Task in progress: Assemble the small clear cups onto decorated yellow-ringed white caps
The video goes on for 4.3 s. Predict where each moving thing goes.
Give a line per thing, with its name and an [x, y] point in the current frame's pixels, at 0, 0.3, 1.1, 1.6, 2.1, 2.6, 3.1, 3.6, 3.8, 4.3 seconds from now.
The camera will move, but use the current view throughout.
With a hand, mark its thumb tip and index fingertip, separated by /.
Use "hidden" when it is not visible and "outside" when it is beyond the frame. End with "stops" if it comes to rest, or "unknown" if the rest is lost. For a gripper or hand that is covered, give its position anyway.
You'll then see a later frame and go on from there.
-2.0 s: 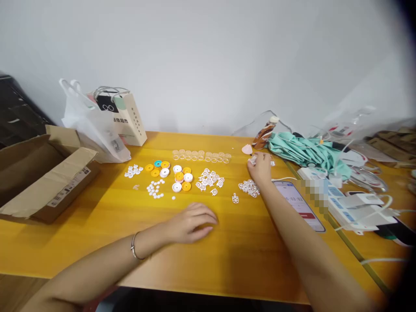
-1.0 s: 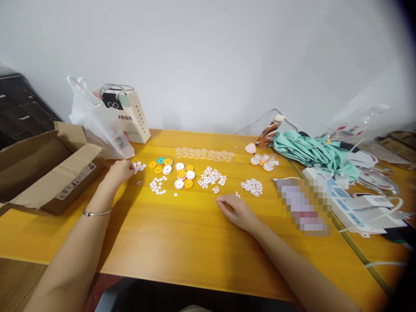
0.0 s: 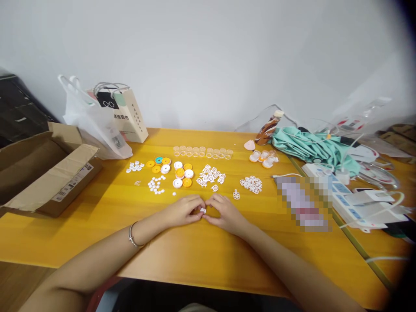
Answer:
white round cap: [165, 168] [165, 168] [169, 166] [204, 210] [203, 206] stops
left hand: [202, 214]/[204, 212] [188, 193]/[191, 191] [172, 170]/[169, 164] [204, 217]/[209, 203] [204, 211]/[206, 202] [203, 210]/[205, 194] [133, 181]/[130, 183] [139, 181]/[136, 184] [139, 180]/[137, 183] [180, 196]/[181, 197]

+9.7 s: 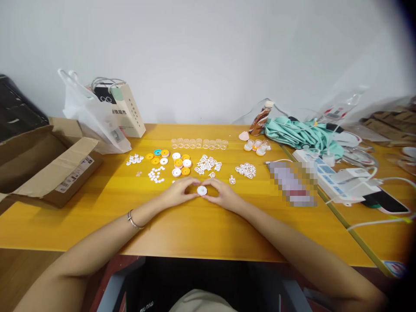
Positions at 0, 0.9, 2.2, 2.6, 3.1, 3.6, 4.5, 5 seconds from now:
tiny white disc: [173, 181] [173, 181] [173, 181] [173, 181] [173, 181] [175, 182] [189, 188] [198, 192]
left hand: [199, 195]/[202, 184] [197, 193]/[205, 187] [196, 196]/[203, 190] [196, 196]/[202, 190] [176, 174]/[179, 174] [175, 180]/[174, 182] [181, 180]/[181, 184] [194, 190]/[200, 188]

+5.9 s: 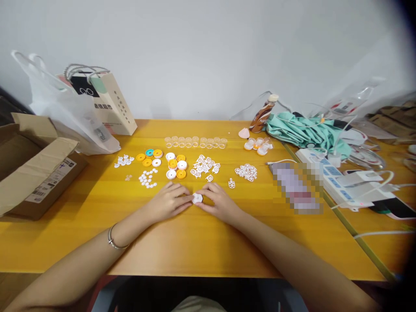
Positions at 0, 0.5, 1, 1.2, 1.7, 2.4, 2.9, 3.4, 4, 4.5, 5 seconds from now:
left hand: [189, 203]/[194, 199] [161, 182]/[162, 182] [155, 185]/[156, 187] [157, 184]/[158, 187] [194, 216]/[198, 215] [195, 204]/[197, 194] [195, 204]/[197, 195] [195, 205]/[196, 195] [196, 206]/[193, 196] [196, 203]/[196, 199] [195, 198]/[193, 200]
right hand: [198, 203]/[196, 195] [197, 204]/[195, 194] [200, 202]/[197, 185] [202, 199]/[199, 183] [201, 215]/[196, 212] [204, 201]/[197, 202] [203, 202]/[197, 204] [204, 201]/[198, 198] [198, 208]/[195, 193] [199, 200]/[199, 194] [197, 207]/[196, 196]

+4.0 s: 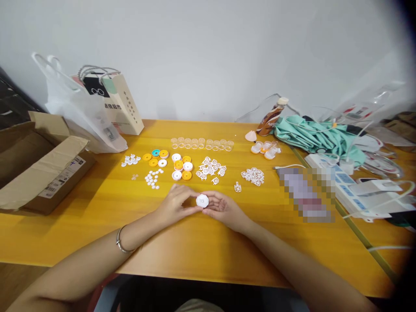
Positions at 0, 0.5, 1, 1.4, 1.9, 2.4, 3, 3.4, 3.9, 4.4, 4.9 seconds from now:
white round cap: [202, 201] [205, 203] [203, 203] [205, 200] [204, 201] [208, 199] [210, 200] [210, 201] [210, 202] [210, 205] [209, 208]
orange round cap: [178, 165] [178, 165] [178, 165] [178, 165] [179, 163] [197, 191] [202, 198] [204, 199] [205, 203] [204, 205] [204, 209]
left hand: [202, 209]/[199, 198] [202, 205]/[202, 201] [201, 201]/[199, 202] [179, 170]/[183, 164] [177, 165]/[183, 161] [193, 196]/[201, 183] [199, 205]/[205, 190] [201, 207]/[205, 191] [204, 210]/[208, 197] [205, 212]/[205, 205] [202, 214]/[207, 206]
right hand: [204, 211]/[201, 196] [206, 203]/[205, 197] [203, 210]/[202, 198] [204, 209]/[203, 194] [205, 209]/[203, 195] [207, 210]/[208, 195] [208, 210]/[210, 196] [207, 211]/[209, 197] [208, 211]/[207, 197] [208, 212]/[206, 201] [205, 217]/[204, 206]

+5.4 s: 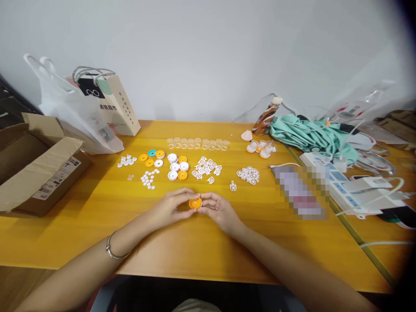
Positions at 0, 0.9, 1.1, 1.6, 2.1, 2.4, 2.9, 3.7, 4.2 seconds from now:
white patterned cutout piece: [233, 186] [232, 186] [234, 183] [210, 192] [198, 196] [190, 187] [194, 191] [193, 198] [193, 199]
white patterned cutout piece: [211, 180] [211, 180] [211, 180] [211, 180] [211, 180] [211, 179] [206, 185] [196, 198] [195, 199]
left hand: [195, 211]/[202, 199] [199, 210]/[201, 196] [198, 206]/[201, 192] [198, 205]/[200, 188] [192, 199]/[194, 198] [186, 190]/[188, 189] [191, 195]/[191, 194] [192, 202]/[189, 201] [192, 201]/[188, 202]
right hand: [198, 210]/[201, 199] [231, 185]/[242, 186] [232, 184]/[238, 187] [214, 190]/[210, 186] [218, 183]/[217, 184] [211, 179]/[210, 176] [208, 186]/[205, 184] [202, 202]/[195, 200] [201, 207]/[193, 203]

